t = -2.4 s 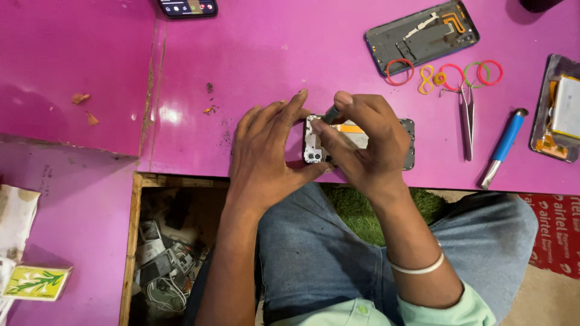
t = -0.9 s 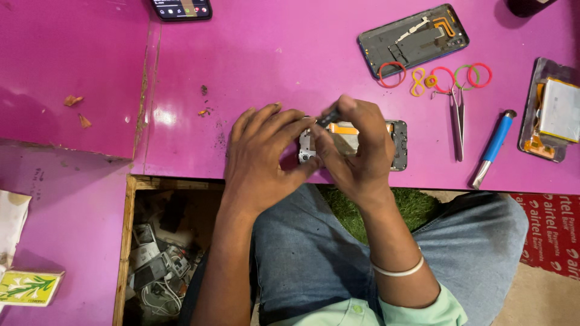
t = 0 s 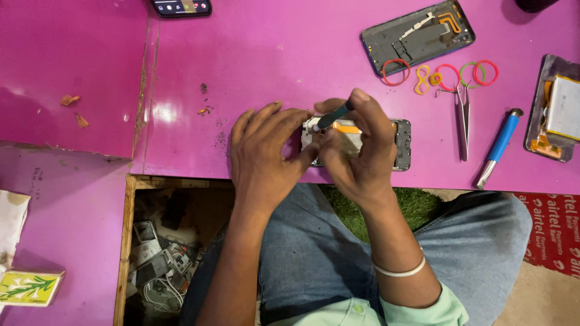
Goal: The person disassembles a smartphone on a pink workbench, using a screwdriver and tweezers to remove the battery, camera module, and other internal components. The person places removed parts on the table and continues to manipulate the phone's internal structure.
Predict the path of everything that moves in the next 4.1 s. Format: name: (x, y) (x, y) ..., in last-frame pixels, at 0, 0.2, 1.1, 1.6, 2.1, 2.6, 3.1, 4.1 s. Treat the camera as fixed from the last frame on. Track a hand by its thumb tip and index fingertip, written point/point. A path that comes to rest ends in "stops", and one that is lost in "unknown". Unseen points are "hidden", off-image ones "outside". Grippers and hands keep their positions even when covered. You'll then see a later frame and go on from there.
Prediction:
green precision screwdriver: (333, 116) (342, 110) (360, 106) (434, 113) (528, 114) (543, 111) (501, 113) (362, 125)
opened smartphone frame: (353, 144) (355, 143) (336, 140) (360, 141) (360, 141) (360, 141) (360, 141) (344, 141)
phone motherboard with cameras: (313, 138) (316, 138) (318, 138) (321, 139) (321, 139) (321, 139) (321, 139) (330, 136)
left hand: (316, 145)/(307, 111) (320, 152)/(306, 107) (314, 135)/(308, 126) (313, 125)/(302, 119) (414, 32)/(405, 23) (418, 26)/(421, 21) (342, 181)/(316, 110) (320, 168)/(307, 125)
right hand: (322, 131)/(360, 95) (327, 124)/(367, 82) (344, 117)/(405, 88) (418, 115)/(515, 122) (512, 109)/outside (523, 109)/outside (475, 118)/outside (350, 141)/(401, 110)

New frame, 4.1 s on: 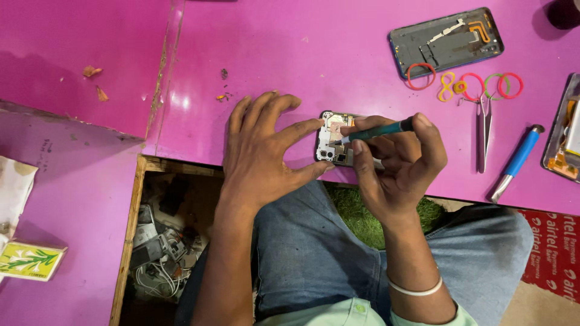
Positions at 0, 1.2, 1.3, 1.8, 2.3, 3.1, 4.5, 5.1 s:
green precision screwdriver: (374, 131) (356, 133) (350, 134) (355, 125) (367, 118) (368, 129) (372, 123) (393, 118)
opened smartphone frame: (346, 143) (368, 146) (366, 146) (368, 144) (371, 144) (370, 144) (365, 145) (356, 140)
right hand: (359, 145)/(416, 120) (329, 131)/(365, 111) (328, 135)/(366, 120) (336, 128)/(375, 113) (352, 130)/(393, 104) (350, 141)/(402, 114) (349, 134)/(407, 109) (371, 124)/(452, 105)

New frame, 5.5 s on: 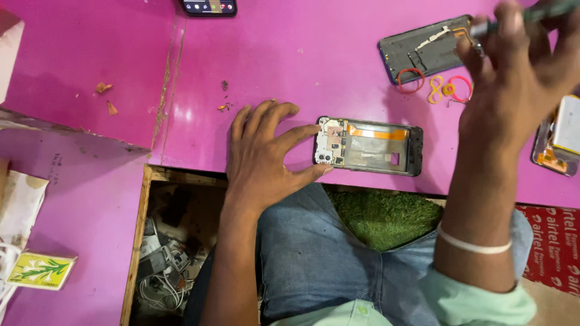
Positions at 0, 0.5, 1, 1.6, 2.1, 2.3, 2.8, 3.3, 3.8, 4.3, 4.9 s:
green precision screwdriver: (526, 16) (428, 5) (424, 7) (425, 10) (419, 136) (390, 166) (391, 174) (391, 174) (389, 177) (390, 176) (385, 177)
opened smartphone frame: (369, 146) (370, 146) (369, 145) (369, 145) (362, 138) (368, 137) (375, 136) (376, 136) (372, 139) (376, 138) (371, 139)
phone motherboard with cameras: (331, 141) (332, 141) (331, 140) (331, 141) (329, 134) (332, 135) (337, 134) (339, 133) (335, 136) stops
left hand: (325, 172)/(313, 130) (326, 172)/(314, 130) (326, 172)/(315, 128) (328, 178)/(315, 127) (323, 168)/(312, 121) (327, 169)/(316, 120) (334, 167)/(315, 109) (342, 167)/(325, 103) (337, 170)/(321, 109) (338, 173)/(323, 108) (333, 173)/(318, 109)
right hand: (505, 38)/(537, 14) outside outside outside (411, 138)/(435, 132) (384, 167)/(407, 161) (382, 172)/(406, 168) (384, 172)/(409, 170) (383, 175)/(406, 172) stops

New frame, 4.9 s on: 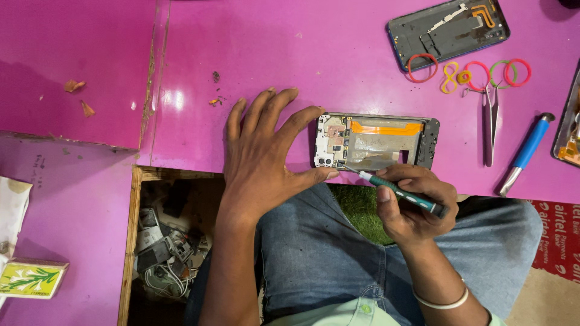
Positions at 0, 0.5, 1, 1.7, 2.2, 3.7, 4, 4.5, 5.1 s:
green precision screwdriver: (393, 187) (397, 189) (395, 190) (397, 192) (446, 205) (374, 129) stops
opened smartphone frame: (377, 143) (380, 145) (379, 144) (382, 149) (371, 147) (319, 181) (318, 181) (330, 185) (333, 184)
phone motherboard with cameras: (333, 140) (334, 142) (334, 141) (334, 145) (325, 140) (310, 138) (313, 130) (334, 136) (337, 136)
left hand: (333, 180)/(315, 109) (335, 182)/(317, 109) (335, 182)/(317, 109) (332, 168)/(320, 115) (320, 147)/(312, 111) (300, 136)/(298, 115) (266, 135)/(314, 90) (298, 144)/(337, 97) (301, 144)/(339, 101)
right hand: (386, 184)/(413, 181) (387, 185)/(413, 183) (388, 185)/(414, 183) (390, 186)/(415, 183) (489, 222)/(476, 193) (356, 176)/(366, 148) (353, 175)/(365, 150) (387, 183)/(456, 155) (376, 188)/(451, 156)

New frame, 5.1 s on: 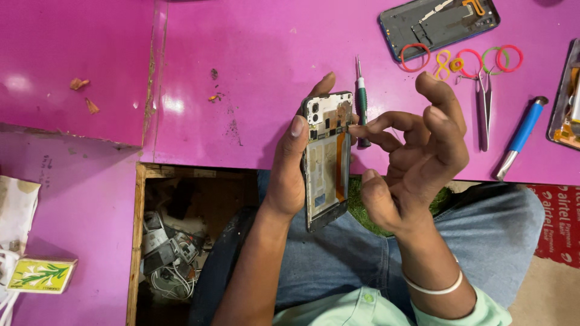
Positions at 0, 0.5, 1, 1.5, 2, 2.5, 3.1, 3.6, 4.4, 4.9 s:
phone motherboard with cameras: (329, 115) (336, 123) (329, 120) (318, 113) (316, 114) (318, 114) (318, 114) (317, 114) (311, 111) (312, 110)
metal tweezers: (484, 110) (484, 110) (484, 110) (484, 110) (484, 110) (483, 97) (516, 122) (448, 144) (390, 159) (390, 162)
left hand: (295, 121)/(331, 83) (305, 127)/(341, 92) (295, 124)/(331, 90) (279, 115)/(318, 85) (336, 138)/(321, 88) (339, 139)/(322, 88) (338, 140)/(323, 88) (338, 139)/(322, 88) (331, 135)/(317, 85) (333, 135)/(318, 84)
right hand: (368, 164)/(431, 124) (376, 160)/(434, 97) (379, 152)/(423, 92) (363, 166)/(345, 134) (385, 157)/(377, 132) (486, 121)/(500, 116) (516, 134)/(520, 128) (448, 143)/(445, 136) (375, 158)/(393, 142) (372, 159)/(384, 146)

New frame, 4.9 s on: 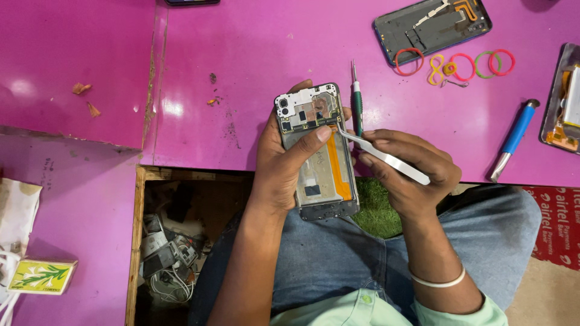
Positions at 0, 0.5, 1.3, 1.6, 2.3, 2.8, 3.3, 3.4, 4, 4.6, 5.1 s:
opened smartphone frame: (317, 152) (318, 152) (320, 156) (330, 168) (331, 171) (332, 169) (333, 168) (333, 168) stops
phone motherboard with cameras: (308, 108) (310, 109) (316, 114) (334, 126) (339, 129) (345, 125) (372, 94) (377, 94) (392, 102) (460, 62) (454, 25)
metal tweezers: (383, 157) (382, 153) (413, 93) (400, 102) stops
left hand: (328, 131)/(314, 83) (323, 130)/(316, 85) (330, 136)/(322, 89) (343, 146)/(335, 99) (345, 148)/(344, 104) (343, 144)/(346, 103) (343, 141)/(348, 108) (342, 141)/(348, 108) (338, 139)/(344, 106) (338, 138)/(345, 109) (332, 135)/(339, 104)
right hand: (367, 155)/(378, 143) (369, 157)/(380, 147) (412, 120)/(432, 95) (364, 158)/(415, 117) (357, 151)/(398, 120) (363, 145)/(379, 122) (409, 99)/(401, 100) (415, 99)/(404, 101) (433, 103)/(418, 111) (483, 83)/(478, 80) (475, 33)/(472, 28)

